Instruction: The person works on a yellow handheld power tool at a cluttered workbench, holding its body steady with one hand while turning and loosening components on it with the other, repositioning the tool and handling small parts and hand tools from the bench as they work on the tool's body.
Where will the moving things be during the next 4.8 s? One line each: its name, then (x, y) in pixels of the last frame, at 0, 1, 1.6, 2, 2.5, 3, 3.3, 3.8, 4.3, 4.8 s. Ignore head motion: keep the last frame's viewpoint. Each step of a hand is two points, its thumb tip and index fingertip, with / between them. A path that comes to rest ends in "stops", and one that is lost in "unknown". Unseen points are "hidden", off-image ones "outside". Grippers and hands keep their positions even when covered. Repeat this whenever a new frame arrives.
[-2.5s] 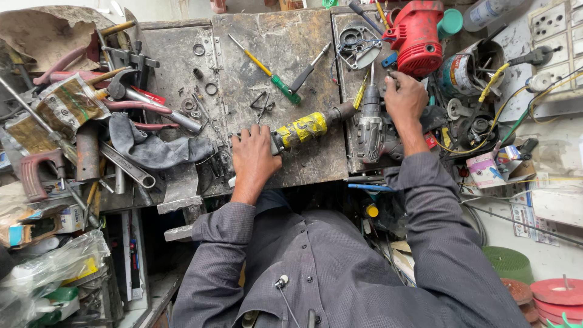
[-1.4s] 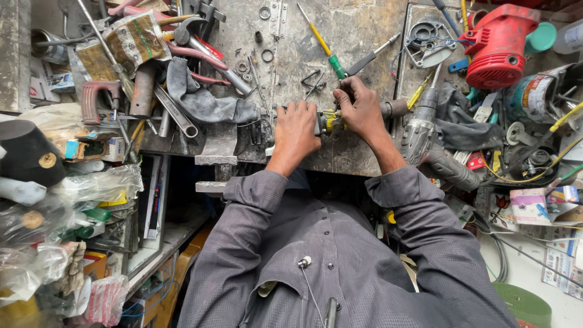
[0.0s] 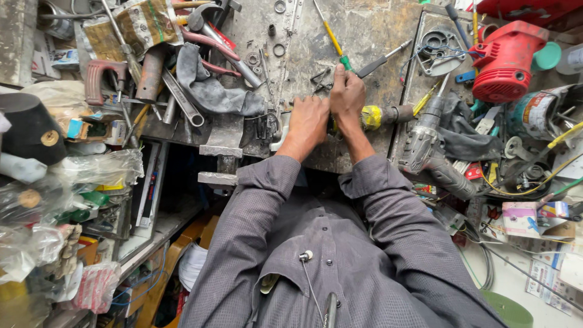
yellow handheld power tool: (351, 119) (348, 129) (344, 130) (344, 128) (343, 129) (340, 129) (341, 128) (341, 128) (339, 123) (338, 118)
L-shaped metal hex key: hidden (348, 128) (352, 140) (345, 137) (345, 137) (342, 137) (343, 137) (343, 127) (339, 135) (336, 130)
left hand: (319, 125)/(321, 108) (328, 148)/(321, 119) (326, 148)/(318, 120) (328, 147)/(320, 121) (328, 147)/(320, 121) (325, 146)/(317, 121) (326, 146)/(318, 121) (326, 146)/(318, 122) (316, 136)/(319, 116) (320, 133)/(323, 108)
right hand: (341, 65)/(339, 88) (360, 134)/(355, 126) (359, 131)/(356, 121) (355, 121)/(352, 116) (352, 117)/(349, 113) (350, 123)/(347, 120) (354, 122)/(351, 119) (351, 118)/(348, 116) (355, 105)/(348, 121) (349, 93)/(348, 112)

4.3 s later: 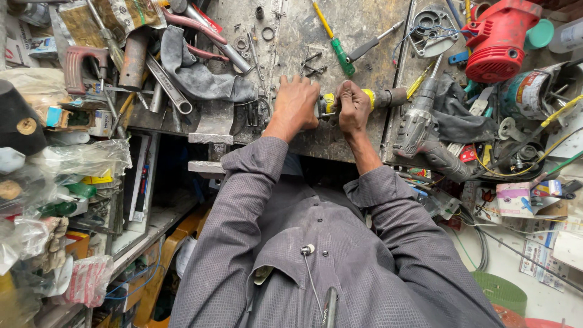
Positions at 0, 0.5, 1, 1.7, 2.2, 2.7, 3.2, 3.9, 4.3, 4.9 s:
yellow handheld power tool: (330, 103) (329, 97) (335, 92) (342, 93) (338, 104) (341, 112) (347, 125) (346, 151) (350, 149) (348, 122)
L-shaped metal hex key: (330, 115) (326, 109) (336, 98) (339, 105) (334, 116) (359, 136) (389, 149) (371, 115) (375, 111) (386, 106)
left hand: (307, 117)/(309, 96) (310, 114)/(313, 88) (314, 109)/(320, 86) (318, 110)/(321, 85) (313, 118)/(315, 99) (315, 128)/(316, 108) (319, 143)/(321, 119) (332, 176)/(327, 143) (334, 178)/(323, 151) (326, 126)/(328, 112)
right hand: (346, 82)/(338, 99) (339, 69)/(339, 90) (349, 79)/(344, 97) (344, 118)/(349, 113) (335, 135)/(335, 127) (356, 156)/(350, 149) (358, 170)/(371, 152) (365, 123)/(364, 116) (371, 120)/(369, 115) (380, 106)/(378, 97)

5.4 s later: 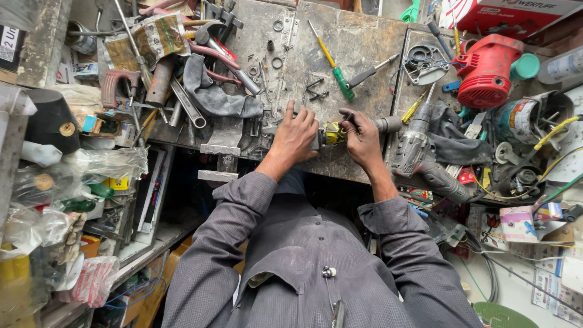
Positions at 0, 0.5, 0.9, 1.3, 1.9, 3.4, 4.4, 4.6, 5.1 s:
yellow handheld power tool: (332, 134) (324, 134) (321, 135) (320, 134) (320, 123) (328, 131) stops
L-shaped metal hex key: (343, 128) (325, 124) (322, 125) (319, 127) (320, 123) (338, 132) (324, 127) (324, 128) (323, 141)
left hand: (313, 154)/(307, 121) (306, 153)/(298, 126) (304, 152)/(293, 127) (302, 148)/(294, 124) (299, 141)/(294, 122) (304, 150)/(299, 130) stops
right hand: (345, 122)/(342, 111) (328, 108)/(323, 106) (324, 109)/(319, 107) (317, 91)/(321, 108) (323, 113)/(326, 119) (340, 136)/(337, 127) (329, 127)/(327, 123) stops

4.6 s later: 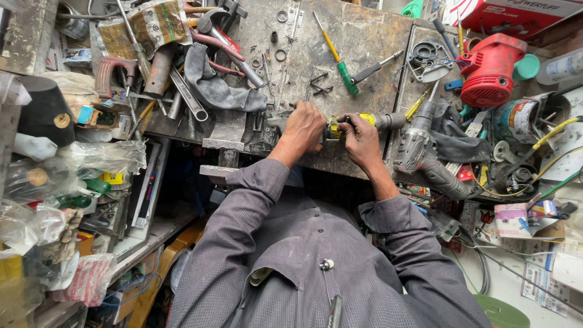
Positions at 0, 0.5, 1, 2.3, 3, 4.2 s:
L-shaped metal hex key: (338, 125) (335, 138) (333, 139) (335, 140) (365, 140) (344, 108)
right hand: (344, 124)/(341, 119) (344, 125)/(344, 121) (351, 114)/(345, 129) (335, 153)/(342, 150) (359, 150)/(363, 141) (364, 67)/(367, 69)

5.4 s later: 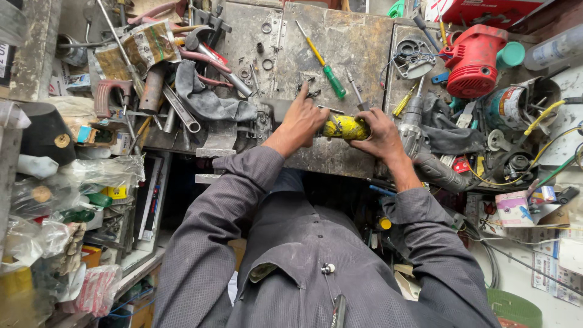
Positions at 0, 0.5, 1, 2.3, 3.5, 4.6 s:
yellow handheld power tool: (334, 126) (321, 110) (322, 128) (313, 132) (317, 120) (321, 120)
black-handled screwdriver: (360, 100) (355, 97) (354, 123) (343, 147) (344, 136) (349, 137)
left hand: (306, 122)/(313, 117) (313, 88)/(311, 92) (303, 104)/(320, 95) (311, 76)/(302, 72) (310, 69)/(306, 64) (313, 70)/(308, 65)
right hand: (351, 141)/(359, 118) (328, 132)/(346, 115) (334, 145)/(346, 135) (353, 142)/(343, 151) (340, 139)/(349, 134) (355, 135)/(354, 147)

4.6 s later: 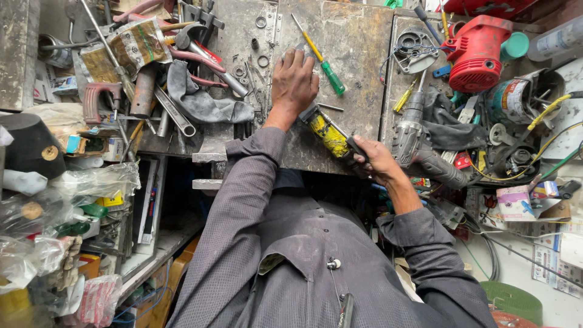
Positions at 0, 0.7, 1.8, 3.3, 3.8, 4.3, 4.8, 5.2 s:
right hand: (357, 139)/(356, 151) (357, 144)/(352, 156) (350, 155)/(358, 145) (368, 161)/(373, 154) (375, 155)/(363, 161) (364, 164)/(373, 148) (366, 160)/(367, 151) (364, 158)/(361, 157)

